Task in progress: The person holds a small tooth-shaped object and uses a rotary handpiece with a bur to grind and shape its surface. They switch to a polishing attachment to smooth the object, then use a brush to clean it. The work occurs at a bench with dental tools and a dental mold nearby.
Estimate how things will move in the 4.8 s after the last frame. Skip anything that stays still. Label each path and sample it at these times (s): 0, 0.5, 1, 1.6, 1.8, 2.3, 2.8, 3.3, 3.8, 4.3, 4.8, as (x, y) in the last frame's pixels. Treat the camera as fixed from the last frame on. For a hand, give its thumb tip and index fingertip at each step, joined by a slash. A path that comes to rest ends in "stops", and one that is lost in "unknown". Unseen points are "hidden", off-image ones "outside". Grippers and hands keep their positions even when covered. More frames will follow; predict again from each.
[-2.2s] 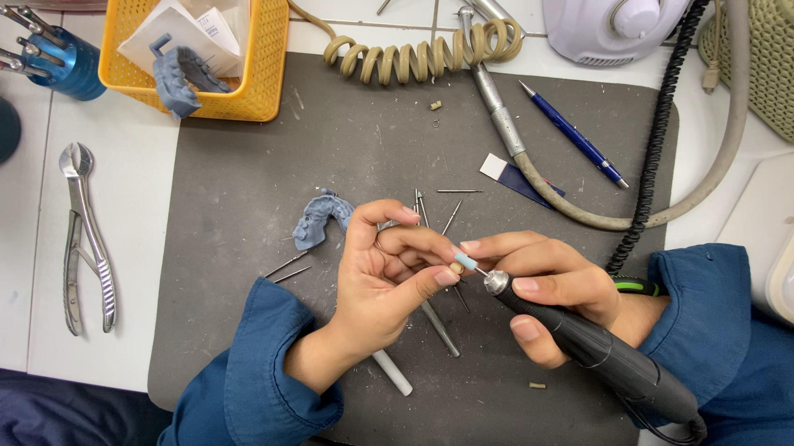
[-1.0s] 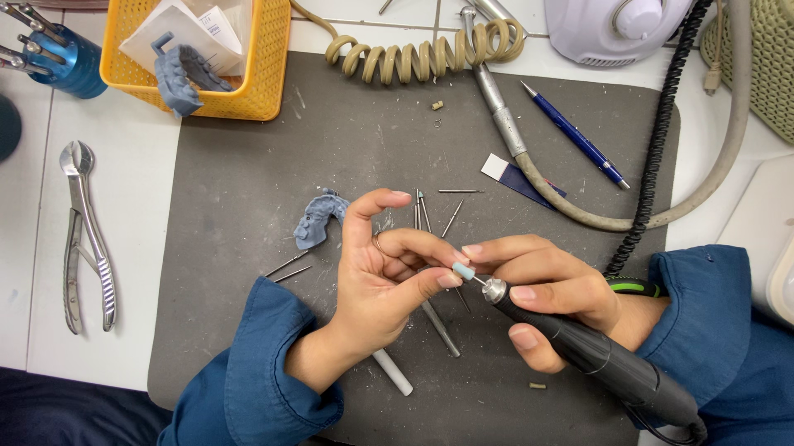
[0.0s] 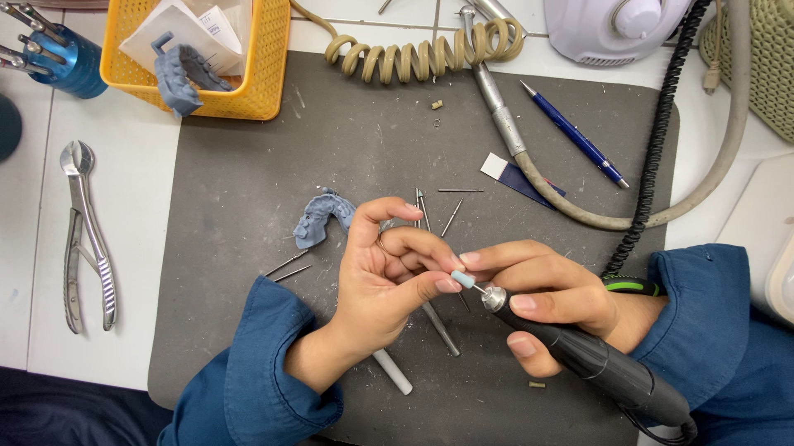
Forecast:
left hand: (445, 274)/(414, 211) (446, 276)/(418, 216) (446, 273)/(418, 220) (446, 271)/(414, 216) (447, 272)/(413, 210) (445, 270)/(383, 184) (447, 271)/(384, 185) (448, 271)/(382, 182) (448, 270)/(380, 180) (445, 271)/(378, 181) (444, 272)/(385, 184)

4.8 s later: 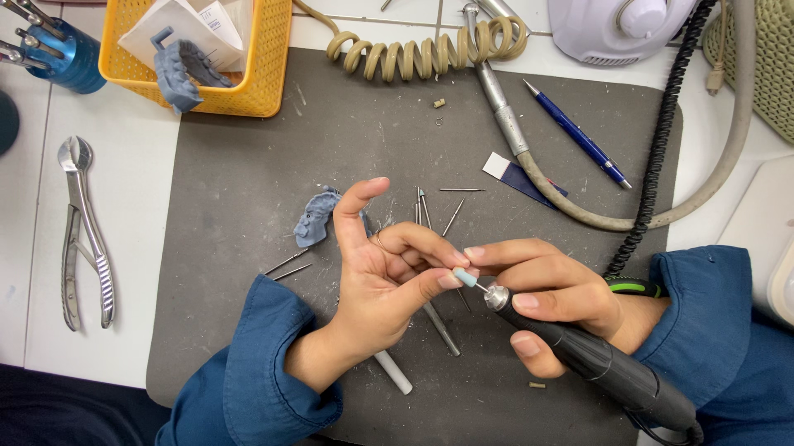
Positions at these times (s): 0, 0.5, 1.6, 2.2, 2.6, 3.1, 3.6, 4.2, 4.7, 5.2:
left hand: (445, 273)/(386, 184) (446, 272)/(401, 189) (449, 273)/(401, 191) (448, 274)/(393, 181) (446, 272)/(383, 175) (447, 274)/(384, 174) (451, 281)/(399, 183) stops

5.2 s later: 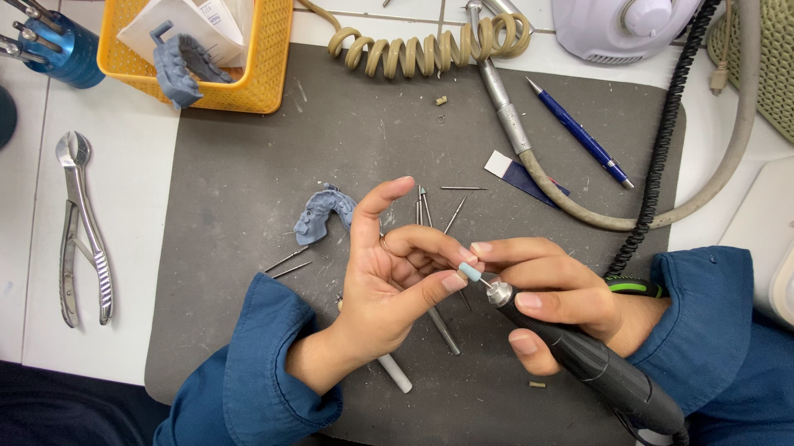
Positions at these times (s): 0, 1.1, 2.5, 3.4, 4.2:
black rotary handpiece with blue bur: (586, 356) (587, 359) (581, 363) (584, 359) (527, 227)
small cream tooth-shaped piece: (463, 273) (462, 271) (463, 270) (460, 270) (468, 187)
left hand: (452, 278)/(405, 182) (452, 279)/(408, 183) (451, 276)/(410, 185) (449, 275)/(412, 189) (450, 198)/(423, 147)
right hand: (513, 332)/(523, 297) (517, 333)/(524, 301) (508, 335)/(516, 306) (518, 331)/(530, 298) (526, 237)/(527, 202)

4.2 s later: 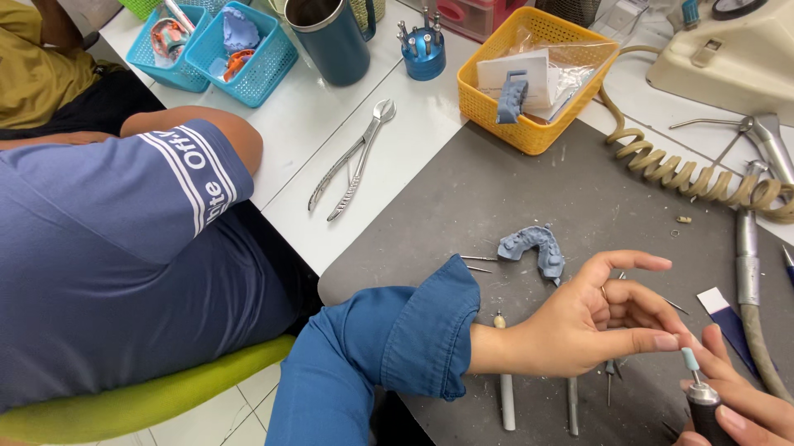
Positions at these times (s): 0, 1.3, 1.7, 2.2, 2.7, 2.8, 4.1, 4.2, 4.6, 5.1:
black rotary handpiece with blue bur: (708, 420) (695, 405) (697, 407) (697, 412) (705, 403) (703, 404) outside outside outside outside
small cream tooth-shaped piece: (684, 343) (670, 323) (676, 323) (676, 323) (664, 297) (664, 297) (643, 367) (642, 375) (645, 394) (641, 393)
left hand: (658, 341)/(651, 283) (648, 314)/(652, 318) (653, 318)/(657, 321) (651, 320)/(657, 321) (645, 299)/(655, 297) (646, 300)/(654, 298) (628, 373)/(642, 354) (626, 380)/(642, 362) (624, 394)/(636, 377) (622, 395)/(634, 379)
right hand: (698, 429)/(727, 397) (659, 400)/(701, 376) (666, 398)/(714, 380) (665, 408)/(707, 398) (668, 376)/(694, 360) (684, 382)/(725, 369) outside outside outside outside

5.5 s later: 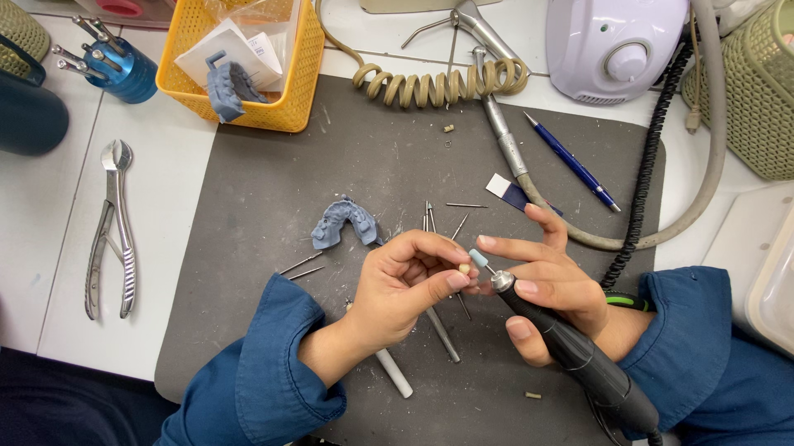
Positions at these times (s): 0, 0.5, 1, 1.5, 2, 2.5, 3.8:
black rotary handpiece with blue bur: (573, 348) (567, 355) (566, 359) (566, 358) (568, 360) (569, 353) (563, 363)
right hand: (512, 315)/(528, 279) (505, 325)/(519, 294) (505, 332)/(516, 296) (505, 329)/(516, 295) (505, 334)/(515, 300) (504, 325)/(518, 293) (501, 333)/(514, 303)

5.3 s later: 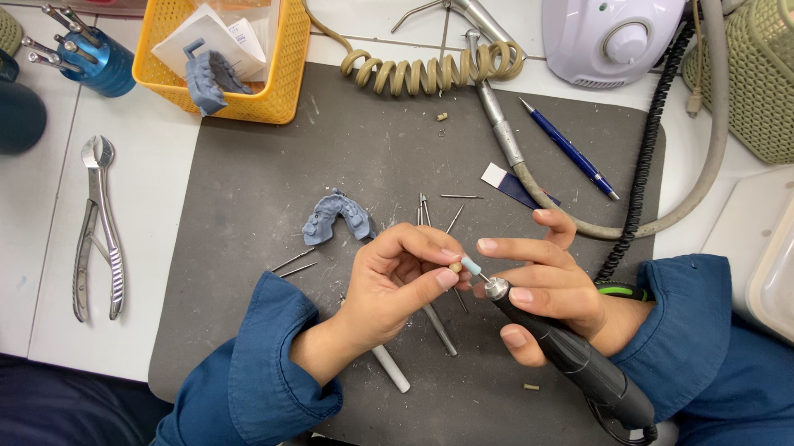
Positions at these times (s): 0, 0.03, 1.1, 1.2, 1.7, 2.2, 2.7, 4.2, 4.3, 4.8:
black rotary handpiece with blue bur: (566, 351) (566, 351) (558, 357) (561, 352) (562, 351) (557, 353) (567, 318) (504, 311) (503, 310) (491, 266)
left hand: (446, 277)/(444, 261) (445, 277)/(443, 262) (449, 278)/(444, 268) (448, 279)/(443, 268) (447, 278)/(439, 267) (444, 273)/(439, 263) (334, 159)/(326, 145) (295, 101)/(297, 82) (298, 99)/(298, 71) (300, 97)/(302, 72)
right hand: (502, 324)/(517, 291) (502, 324)/(517, 291) (496, 330)/(508, 300) (497, 327)/(512, 296) (498, 324)/(511, 291) (492, 325)/(505, 294) (502, 276)/(517, 243) (504, 248)/(486, 241) (504, 250)/(485, 237) (480, 305)/(444, 282)

